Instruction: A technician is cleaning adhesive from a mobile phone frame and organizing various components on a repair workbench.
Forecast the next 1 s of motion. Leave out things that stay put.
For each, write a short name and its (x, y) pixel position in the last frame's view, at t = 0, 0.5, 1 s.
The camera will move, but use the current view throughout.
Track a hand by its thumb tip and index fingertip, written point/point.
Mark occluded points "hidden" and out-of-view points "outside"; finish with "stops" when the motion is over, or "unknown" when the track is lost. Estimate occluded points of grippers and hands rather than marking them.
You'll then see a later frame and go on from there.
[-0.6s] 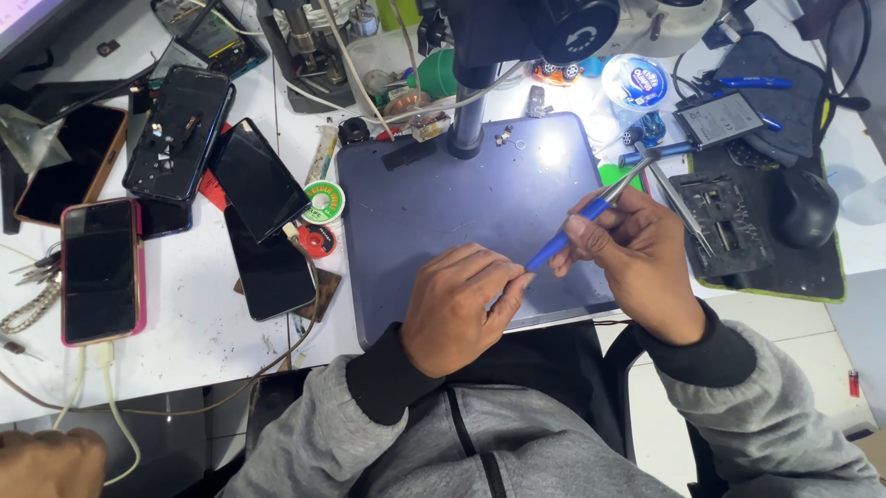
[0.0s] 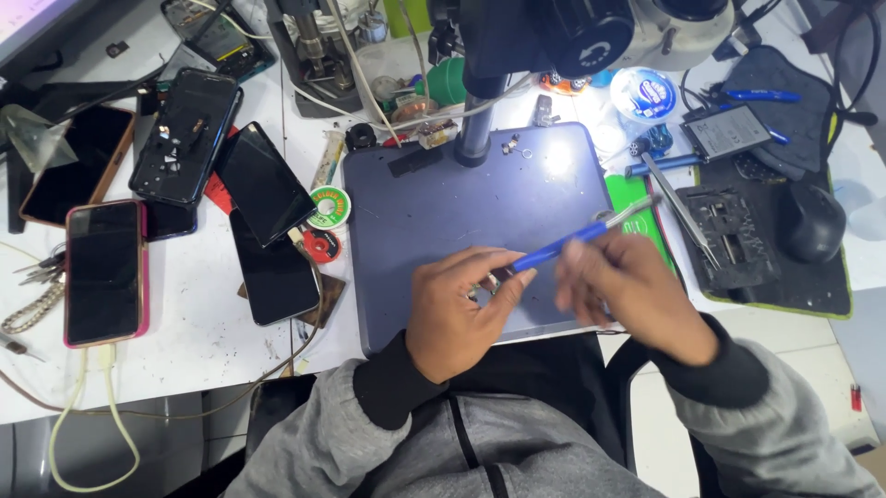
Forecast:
blue-handled metal tool: (573, 241) (570, 274) (564, 276)
right hand: (568, 251)/(570, 276) (544, 291)/(537, 256) (538, 277)/(538, 260)

